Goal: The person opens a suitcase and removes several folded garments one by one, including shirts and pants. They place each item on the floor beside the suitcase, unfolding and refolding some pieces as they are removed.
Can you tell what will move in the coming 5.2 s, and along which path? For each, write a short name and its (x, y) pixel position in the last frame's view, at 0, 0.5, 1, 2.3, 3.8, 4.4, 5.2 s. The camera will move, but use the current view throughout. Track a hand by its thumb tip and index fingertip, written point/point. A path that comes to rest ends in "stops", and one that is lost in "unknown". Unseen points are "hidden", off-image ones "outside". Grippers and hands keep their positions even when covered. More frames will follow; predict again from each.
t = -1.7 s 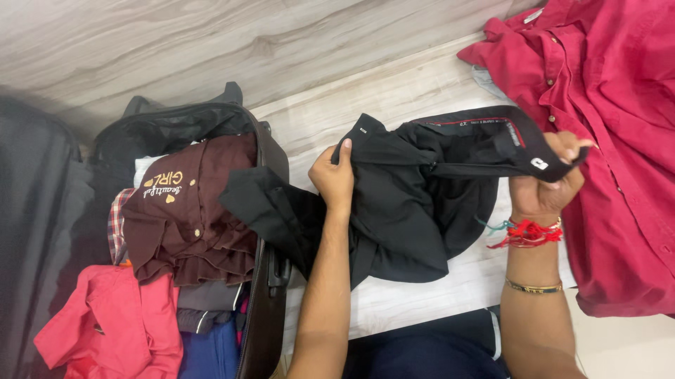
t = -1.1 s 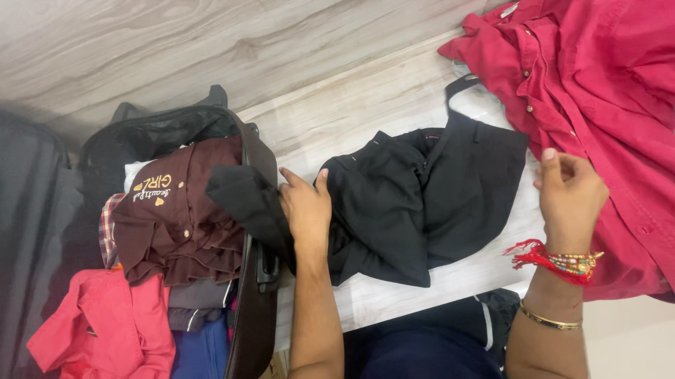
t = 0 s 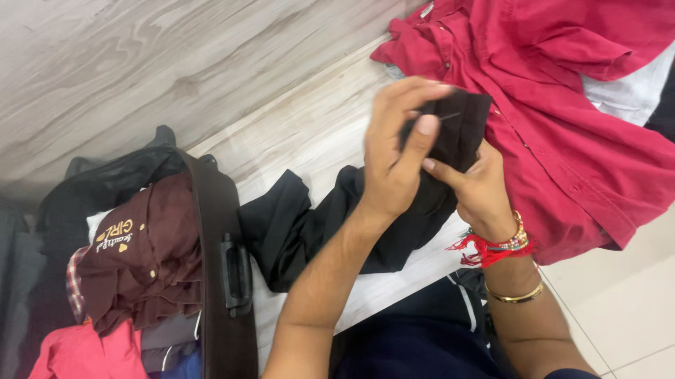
black trousers: (417, 216) (667, 171) hidden hidden (214, 133) stops
brown dress with lettering: (142, 253) (142, 253) (142, 253) (136, 272) (280, 168) (393, 166) (379, 166)
left hand: (435, 126)/(435, 101) (571, 295)/(563, 244) (621, 312)/(588, 309) (183, 357)/(141, 353) (359, 171)/(355, 133) (276, 198)/(270, 202) (280, 183)/(284, 186)

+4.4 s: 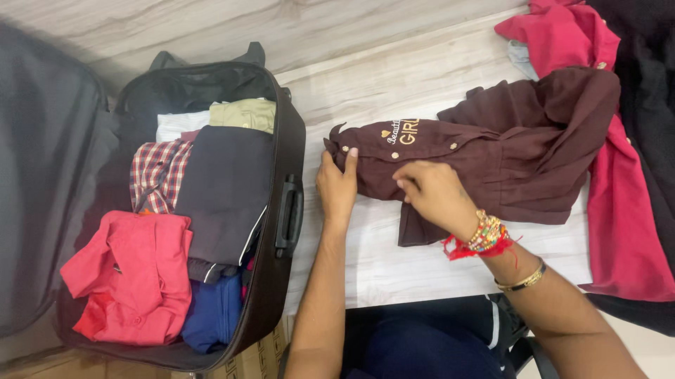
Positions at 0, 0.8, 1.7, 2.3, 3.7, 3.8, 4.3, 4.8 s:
brown dress with lettering: (496, 158) (472, 153) (458, 151) (455, 156) (449, 148) (447, 147) (444, 141) (429, 156)
left hand: (350, 152)/(340, 154) (357, 138)/(358, 142) (354, 145)/(351, 145) (343, 144)/(344, 141) (359, 145)/(358, 142) (358, 145)/(360, 142) (372, 164)/(375, 146) (383, 154)/(384, 144)
right hand: (398, 184)/(394, 178) (369, 135)/(369, 136) (360, 137)/(364, 144) (374, 126)/(372, 132) (372, 138)/(371, 140) (372, 136)/(372, 138) (389, 106)/(390, 108) (387, 144)/(391, 133)

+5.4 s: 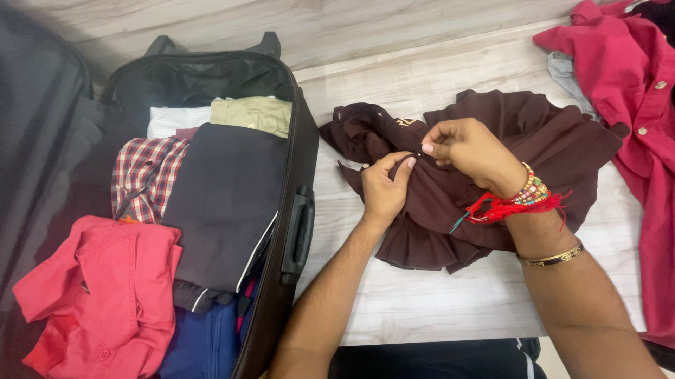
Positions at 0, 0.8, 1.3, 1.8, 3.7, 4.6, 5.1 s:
brown dress with lettering: (469, 184) (461, 188) (483, 181) (507, 205) outside outside outside
left hand: (412, 160)/(410, 154) (408, 163)/(409, 156) (431, 211)/(432, 206) (377, 193)/(358, 173) outside (549, 244)/(514, 192) (250, 329)/(208, 325)
right hand: (422, 147)/(424, 151) (417, 169)/(416, 169) (530, 117)/(523, 121) (536, 134)/(533, 122) outside (466, 167)/(451, 144) (189, 290)/(170, 251)

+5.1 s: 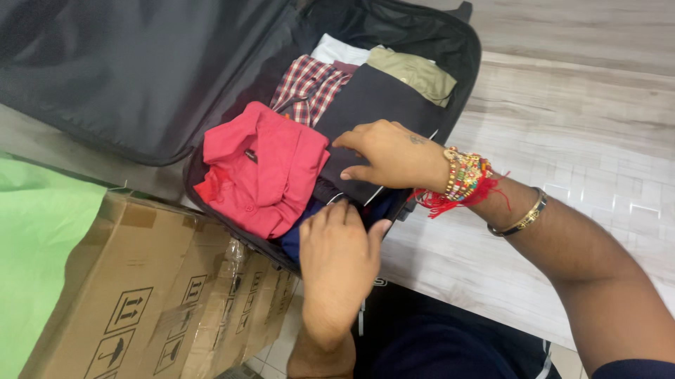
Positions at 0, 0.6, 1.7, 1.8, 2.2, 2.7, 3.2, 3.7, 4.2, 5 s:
coral pink shirt: (264, 168) (262, 164) (596, 213) (592, 211) (593, 209) (542, 221) (529, 218) (583, 220) outside (546, 205)
left hand: (382, 221)/(349, 207) (320, 194)/(279, 177) (532, 220)/(539, 194) (537, 203)/(559, 177) (568, 197)/(551, 138) (574, 144)/(585, 132) (586, 240)/(581, 220) (649, 206)/(672, 200) outside (562, 141)/(529, 135)
right hand: (345, 177)/(338, 145) (297, 158)/(307, 142) outside (653, 236)/outside (613, 233)/(620, 214) (506, 279)/(504, 262) (627, 225)/(614, 225) outside outside (565, 182)/(572, 183)

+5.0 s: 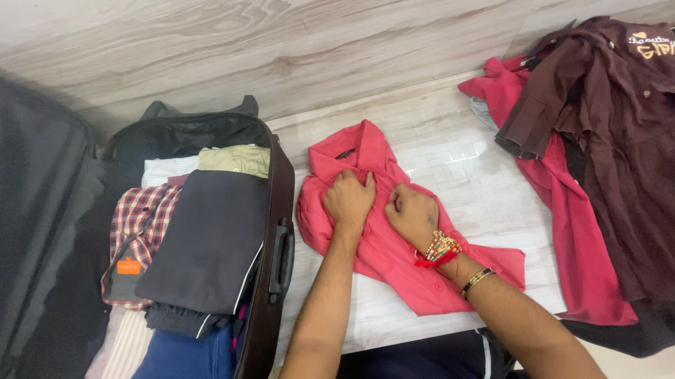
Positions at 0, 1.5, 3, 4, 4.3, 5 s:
coral pink shirt: (390, 226) (384, 229) (383, 227) (380, 231) (379, 220) (380, 213)
left hand: (373, 174)/(350, 179) (364, 168)/(362, 167) (346, 164)/(352, 173) (378, 176)/(369, 186) (364, 167)/(364, 172) (353, 161)/(351, 170)
right hand: (390, 203)/(394, 201) (375, 165)/(375, 166) (374, 162)/(375, 158) (375, 154)/(386, 153) (375, 151)/(386, 145) (402, 145)/(406, 142)

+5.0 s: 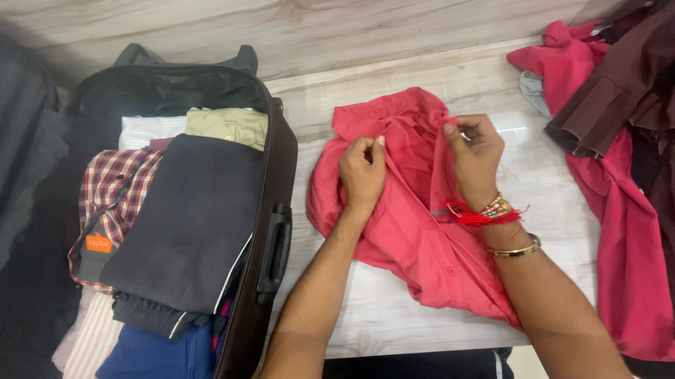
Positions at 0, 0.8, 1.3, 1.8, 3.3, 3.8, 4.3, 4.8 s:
coral pink shirt: (406, 205) (394, 169) (388, 164) (395, 163) (392, 161) (395, 166) (400, 163) (402, 151)
left hand: (380, 139)/(376, 149) (402, 187)/(379, 189) (385, 175)/(377, 177) (390, 170)/(385, 171) (390, 172)/(385, 169) (385, 176)/(381, 176) (387, 171)/(384, 177) (356, 144)/(353, 144)
right hand: (447, 125)/(453, 121) (398, 184)/(398, 161) (394, 177)/(394, 161) (392, 185)/(396, 167) (399, 172)/(402, 171) (398, 180)/(404, 175) (403, 178)/(403, 175) (432, 138)/(444, 130)

